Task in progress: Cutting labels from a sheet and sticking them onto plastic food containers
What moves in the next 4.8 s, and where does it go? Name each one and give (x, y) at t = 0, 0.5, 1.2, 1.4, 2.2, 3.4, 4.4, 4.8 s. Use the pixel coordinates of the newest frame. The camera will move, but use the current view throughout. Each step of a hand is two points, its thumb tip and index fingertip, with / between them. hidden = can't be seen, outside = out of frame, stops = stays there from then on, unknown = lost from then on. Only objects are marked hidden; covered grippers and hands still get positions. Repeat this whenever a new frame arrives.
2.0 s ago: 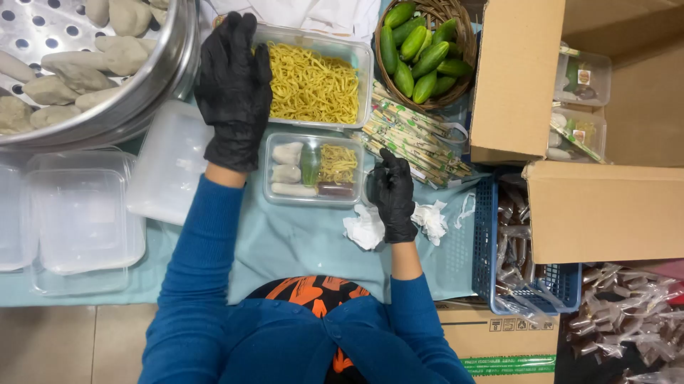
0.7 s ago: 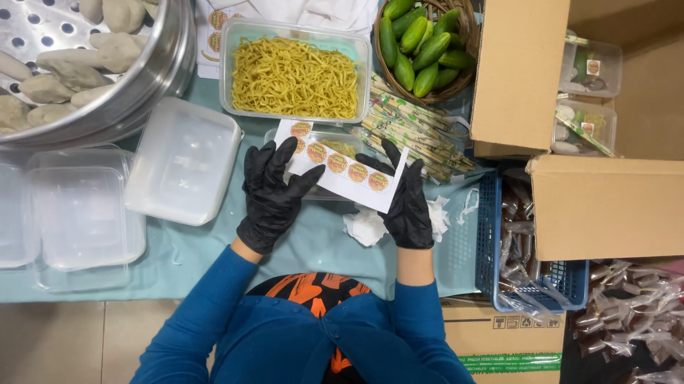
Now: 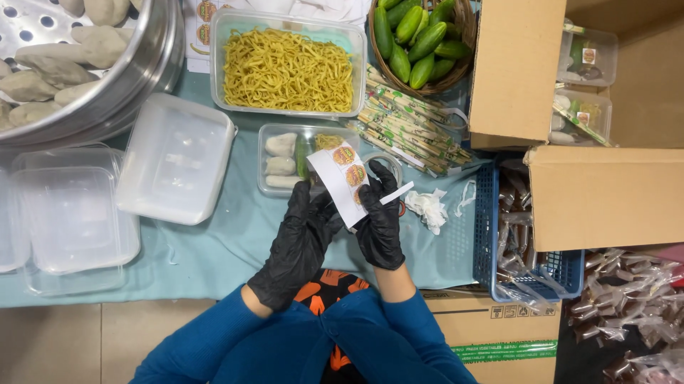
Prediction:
white sheet of round printed labels: (342, 179) (271, 135) (276, 144) (281, 145) (299, 151) (328, 193) (334, 199) (335, 200)
black and orange scissors: (401, 207) (408, 194) (414, 181) (411, 191) (426, 185) (356, 206) (363, 213) (363, 214)
crumpled white tissue: (362, 222) (362, 222) (395, 204) (366, 203) stops
left hand: (313, 182)/(320, 166) (287, 147)/(264, 134) (282, 150)/(262, 135) (286, 152)/(266, 137) (292, 161)/(265, 121) (329, 197)/(312, 160) (338, 205)/(321, 169) (341, 207)/(319, 173)
right hand: (358, 184)/(372, 166) (393, 199)/(394, 197) (420, 217)/(423, 194) (420, 207)/(425, 187) (428, 189)/(442, 183) (347, 242)/(349, 209) (347, 247)/(356, 212) (350, 247)/(357, 211)

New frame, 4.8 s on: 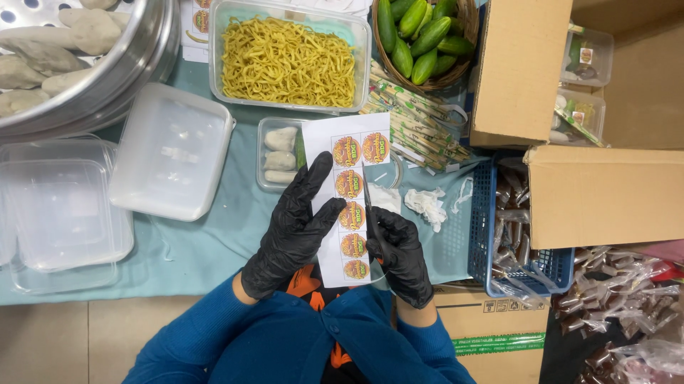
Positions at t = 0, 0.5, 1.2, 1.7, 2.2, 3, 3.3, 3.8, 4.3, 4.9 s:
white sheet of round printed labels: (344, 196) (345, 196) (343, 195) (346, 202) (349, 204) (347, 207) (349, 208) (351, 212) stops
left hand: (350, 203)/(329, 168) (355, 203)/(330, 168) (351, 203)/(330, 169) (348, 208)/(336, 169) (352, 206)/(339, 171) (346, 207)/(337, 173) (354, 210)/(339, 179) (349, 222)/(338, 183) (364, 233)/(342, 183) (359, 220)/(342, 184)
right hand: (356, 243)/(363, 206) (354, 241)/(362, 211) (356, 238)/(361, 205) (359, 239)/(364, 205) (355, 238)/(361, 205) (358, 238)/(368, 206) (365, 234)/(372, 203) (359, 236)/(366, 204) (360, 235)/(367, 202) (362, 230)/(370, 198)

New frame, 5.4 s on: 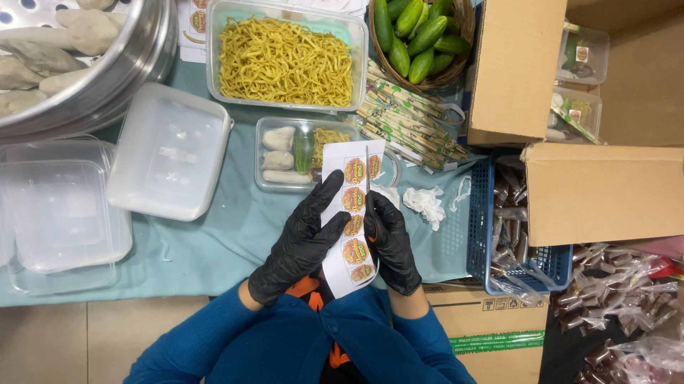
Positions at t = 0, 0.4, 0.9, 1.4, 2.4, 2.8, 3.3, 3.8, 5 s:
white sheet of round printed labels: (349, 215) (337, 213) (332, 212) (262, 163) (300, 3) (293, 19) (374, 21) (387, 72) (385, 74)
black and orange scissors: (369, 194) (351, 193) (349, 198) (360, 190) (364, 187) (363, 184) (368, 182) (367, 180) (393, 171)
left hand: (354, 221)/(342, 183) (337, 212)/(326, 178) (330, 212)/(320, 180) (267, 155)/(252, 121) (287, 12)/outside (274, 38)/(246, 2) (311, 23)/outside (363, 12)/outside (340, 160)/(345, 138)
right hand: (356, 220)/(361, 190) (350, 205)/(352, 187) (341, 195)/(342, 179) (365, 190)/(341, 179) (373, 191)/(345, 177) (370, 191)/(345, 175) (374, 179)/(336, 192) (372, 187)/(352, 170) (371, 177)/(379, 159)

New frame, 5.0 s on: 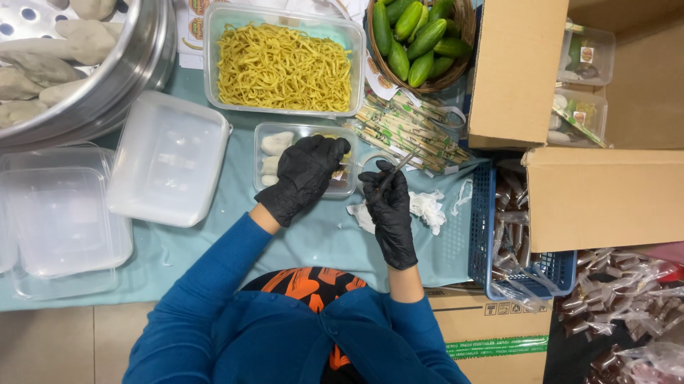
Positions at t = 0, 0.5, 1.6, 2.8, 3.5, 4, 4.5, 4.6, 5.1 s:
black and orange scissors: (389, 178) (379, 186) (358, 209) (357, 205) (354, 201) (355, 199) (374, 186) (375, 184) (372, 176)
single square printed label: (341, 166) (357, 181) (349, 176) (348, 177) (344, 171) (345, 170) (368, 156) (370, 154) (364, 148)
left hand: (337, 166)/(341, 144) (357, 199)/(363, 153) (347, 182)/(333, 157) (349, 182)/(335, 154) (349, 178)/(330, 153) (348, 176)/(331, 153) (372, 153)/(359, 150) (375, 151)/(361, 154) (370, 145)/(358, 139)
right hand: (366, 184)/(375, 166) (358, 189)/(374, 173) (329, 215)/(333, 194) (335, 222)/(340, 194) (339, 226)/(346, 196) (345, 227)/(347, 201) (370, 202)/(363, 188) (374, 195)/(364, 183) (367, 186)/(363, 178)

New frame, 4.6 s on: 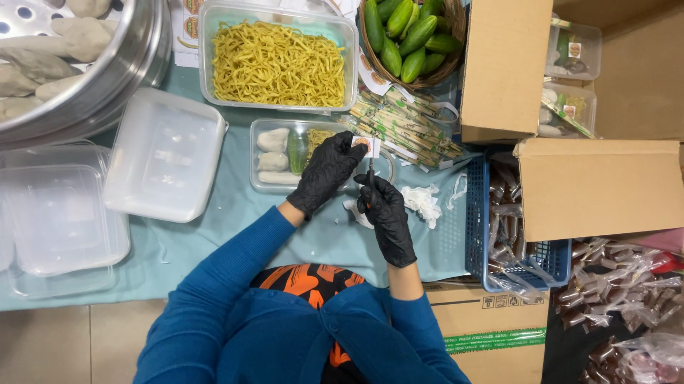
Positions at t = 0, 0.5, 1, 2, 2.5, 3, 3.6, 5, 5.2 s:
black and orange scissors: (371, 178) (367, 172) (367, 170) (382, 167) (378, 172) (370, 182) (369, 174) (361, 205) (361, 204)
single square printed label: (364, 147) (360, 142) (359, 141) (347, 141) (346, 143) (347, 142) (346, 142) (344, 166) (344, 165)
left hand: (369, 146)/(356, 149) (365, 140)/(353, 135) (358, 133)/(349, 138) (355, 139)/(345, 144) (356, 141)/(341, 138) (351, 137)/(340, 134) (351, 141)/(339, 134) (356, 179)/(335, 149) (354, 180)/(335, 152)
right hand: (369, 189)/(359, 178) (362, 181)/(358, 174) (362, 177)/(356, 171) (396, 169)/(366, 157) (397, 175)/(360, 167) (364, 187)/(360, 167) (360, 186)/(370, 159) (348, 229)/(338, 207) (347, 228)/(344, 200)

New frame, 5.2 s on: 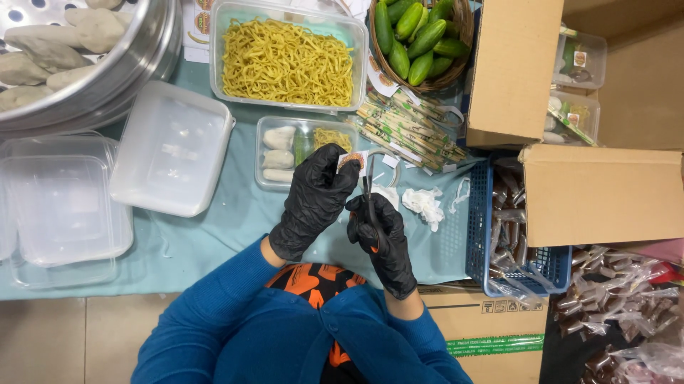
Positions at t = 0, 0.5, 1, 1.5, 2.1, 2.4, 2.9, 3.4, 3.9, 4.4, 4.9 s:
black and orange scissors: (370, 202) (368, 200) (368, 199) (367, 199) (372, 200) (371, 200) (369, 199) (367, 200) (392, 202) (375, 202) (373, 200)
right hand: (355, 225)/(353, 197) (353, 226)/(351, 201) (355, 227)/(354, 200) (351, 221)/(351, 212) (352, 227)/(354, 202) (350, 228)/(351, 204) (353, 228)/(360, 202) (349, 223)/(352, 204) (360, 214)/(363, 204) (354, 225)/(362, 198) (353, 224)/(362, 196)

